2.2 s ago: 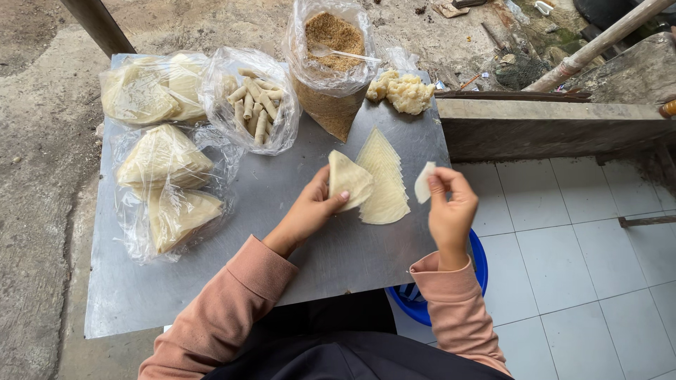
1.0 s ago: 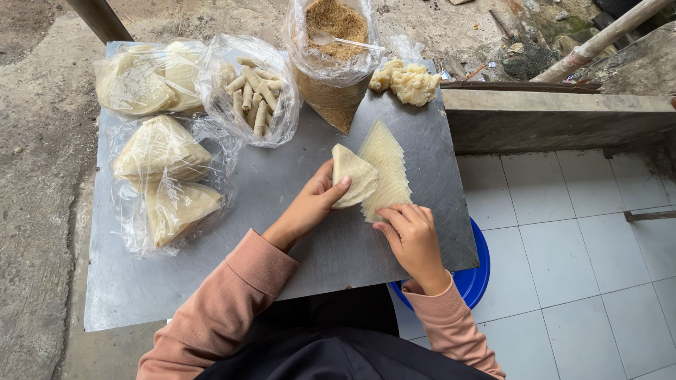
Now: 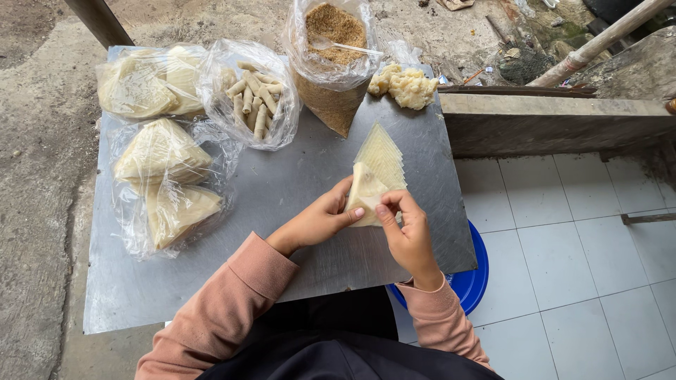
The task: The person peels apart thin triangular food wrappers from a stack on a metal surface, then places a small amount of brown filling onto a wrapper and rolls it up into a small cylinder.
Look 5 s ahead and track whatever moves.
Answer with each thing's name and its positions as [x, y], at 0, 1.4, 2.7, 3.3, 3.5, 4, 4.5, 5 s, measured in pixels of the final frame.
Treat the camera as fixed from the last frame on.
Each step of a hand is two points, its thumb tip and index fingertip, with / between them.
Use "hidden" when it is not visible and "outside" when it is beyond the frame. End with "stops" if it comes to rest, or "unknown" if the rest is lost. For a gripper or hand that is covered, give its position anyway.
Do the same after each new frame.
stack of triangular wrappers: [365, 193] [357, 180] [341, 170] [368, 199] [367, 196] [364, 207] [342, 173] [344, 175]
thin triangular wrapper: [376, 201] [414, 205] [384, 212] hidden hidden hidden hidden hidden
thin triangular wrapper: hidden hidden hidden hidden hidden [370, 215] [410, 189] [391, 221]
left hand: [363, 211]/[368, 176] [352, 194]/[355, 161] [336, 181]/[334, 153] [352, 230]/[371, 179] [358, 232]/[375, 182] [367, 217]/[377, 192] [336, 175]/[336, 153] [339, 177]/[337, 154]
right hand: [375, 204]/[377, 201] [404, 211]/[407, 195] [393, 219]/[384, 212] [368, 228]/[374, 210] [363, 225]/[366, 210] [369, 226]/[374, 210] [418, 210]/[415, 200] [393, 235]/[386, 225]

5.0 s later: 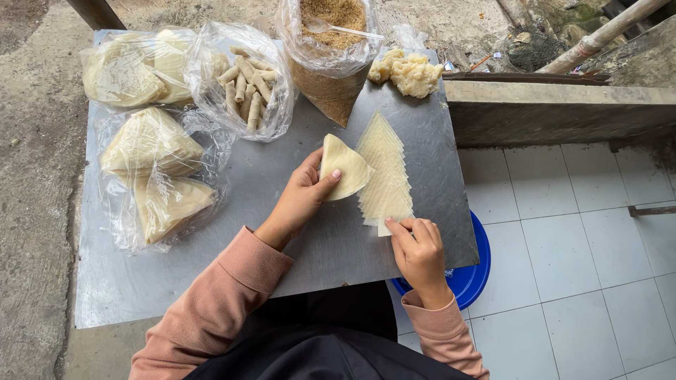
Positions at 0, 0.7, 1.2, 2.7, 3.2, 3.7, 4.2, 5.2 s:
stack of triangular wrappers: [344, 168] [347, 169] [368, 192] [353, 172] [377, 203] [377, 204] [377, 201] [362, 188]
thin triangular wrapper: hidden hidden [366, 204] [392, 226] [381, 242] stops
thin triangular wrapper: hidden hidden hidden hidden hidden [367, 221] [365, 218] [425, 198]
left hand: [339, 171]/[337, 146] [342, 174]/[338, 148] [347, 227]/[368, 171] [346, 181]/[342, 149] [354, 234]/[372, 176] [372, 233]/[378, 182] [374, 222]/[377, 178] [358, 195]/[352, 161]
right hand: [395, 230]/[388, 220] [383, 235]/[385, 220] [364, 224]/[367, 213] [391, 242]/[387, 232] [373, 239]/[385, 216] [382, 224]/[378, 215] [377, 225]/[377, 218] [449, 198]/[447, 195]

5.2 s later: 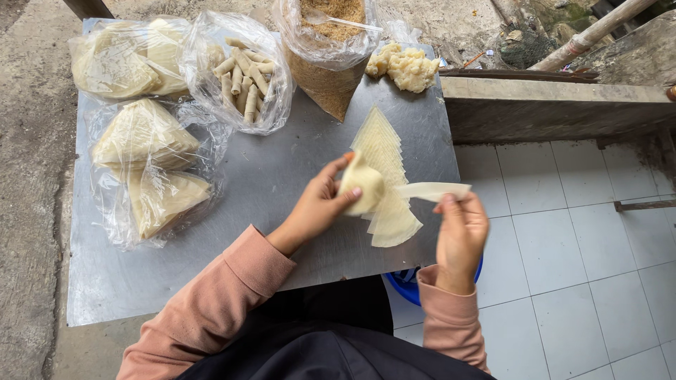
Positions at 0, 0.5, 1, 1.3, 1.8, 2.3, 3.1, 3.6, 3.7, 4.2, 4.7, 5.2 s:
stack of triangular wrappers: [361, 185] [352, 172] [352, 172] [358, 177] [376, 196] [377, 197] [373, 199] [363, 195] [359, 188] [181, 156] [127, 162] [340, 220]
thin triangular wrapper: [431, 191] [405, 219] [400, 227] [398, 231] [388, 245] [388, 245] [388, 245] [388, 245] [388, 245] hidden hidden hidden
thin triangular wrapper: hidden hidden hidden hidden [376, 208] [374, 212] [380, 209] [430, 196] [456, 198] [403, 230] [400, 234] [397, 238]
left hand: [358, 191]/[352, 158] [350, 178]/[341, 145] [351, 177]/[342, 143] [355, 184]/[347, 148] [367, 225]/[371, 170] [372, 227]/[374, 173] [369, 220]/[375, 169] [361, 198]/[360, 163] [356, 191]/[355, 155] [174, 158]/[151, 115] [113, 165]/[78, 126] [324, 223]/[320, 181]
right hand: [448, 195]/[446, 192] [403, 237]/[394, 231] [395, 246]/[386, 237] [385, 258]/[388, 234] [378, 221]/[374, 212] [378, 225]/[380, 220] [382, 217]/[384, 216] [445, 198]/[441, 190] [454, 204]/[450, 194] [399, 248]/[389, 235] [392, 251]/[384, 239] [367, 271]/[382, 243]

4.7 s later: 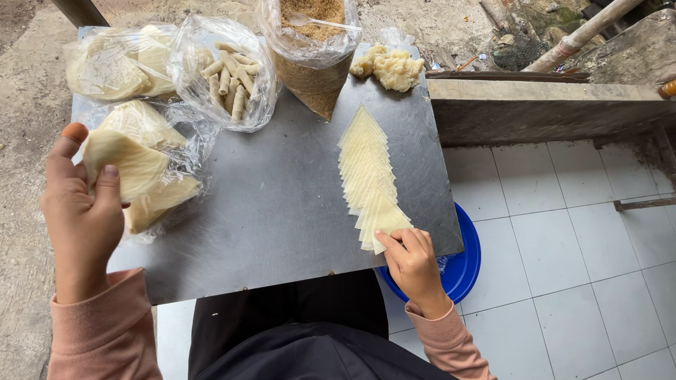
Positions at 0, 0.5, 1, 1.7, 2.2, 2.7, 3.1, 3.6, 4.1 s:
stack of triangular wrappers: [125, 164] [334, 214] [357, 219] [126, 173] [127, 178] [123, 181] [124, 179] [118, 184] [118, 184]
thin triangular wrapper: [390, 227] [382, 226] [366, 238] [366, 238] hidden hidden hidden hidden hidden
thin triangular wrapper: hidden hidden [360, 228] [470, 197] [390, 224] [388, 231] stops
left hand: [110, 165]/[76, 128] [315, 218]/[312, 178] [336, 226]/[342, 195] [116, 187]/[60, 143] [104, 163]/[76, 143] [95, 163]/[61, 135] [150, 170]/[86, 142] [370, 237]/[372, 190] [354, 229]/[352, 183]
right hand: [386, 245]/[377, 233] [358, 263]/[371, 235] [371, 225]/[362, 224] [479, 201]/[477, 190] [399, 240]/[386, 233] [394, 243]/[382, 240] [401, 251]/[391, 232] [433, 45]/[405, 31] [420, 69]/[404, 70]

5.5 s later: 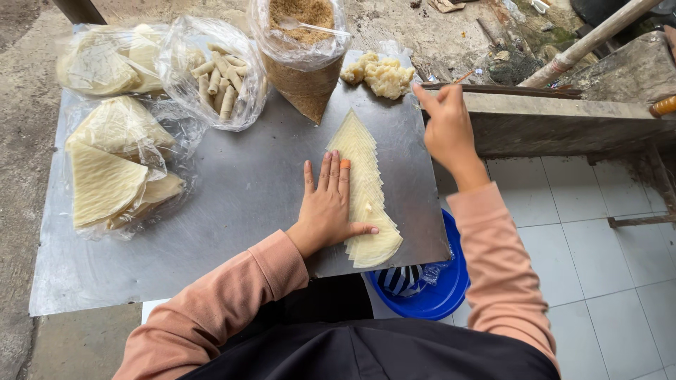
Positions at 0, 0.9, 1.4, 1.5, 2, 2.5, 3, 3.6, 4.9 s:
right hand: [435, 115]/[414, 88] [391, 170]/[391, 166] [394, 175]/[377, 169] [415, 146]/[393, 136] [420, 107]/[400, 95] [388, 154]/[358, 148] [407, 196]/[371, 195] [392, 199]/[362, 202] [385, 138]/[355, 116]

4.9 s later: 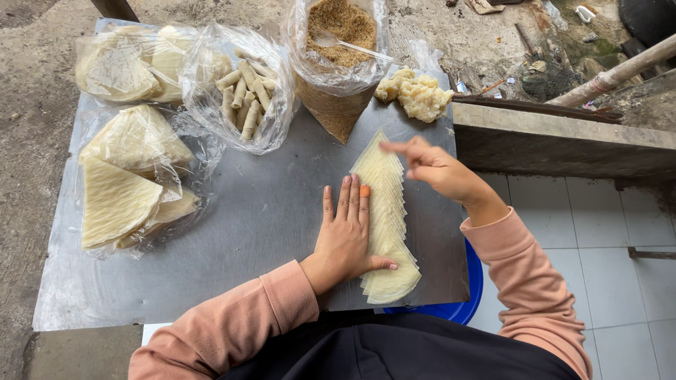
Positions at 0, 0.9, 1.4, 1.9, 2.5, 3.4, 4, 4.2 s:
right hand: [414, 171]/[384, 145] [415, 158]/[376, 158] [412, 141]/[374, 135] [410, 142]/[382, 130] [428, 174]/[411, 144] [428, 266]/[399, 251] [408, 214]/[382, 210] [418, 218]/[385, 221]

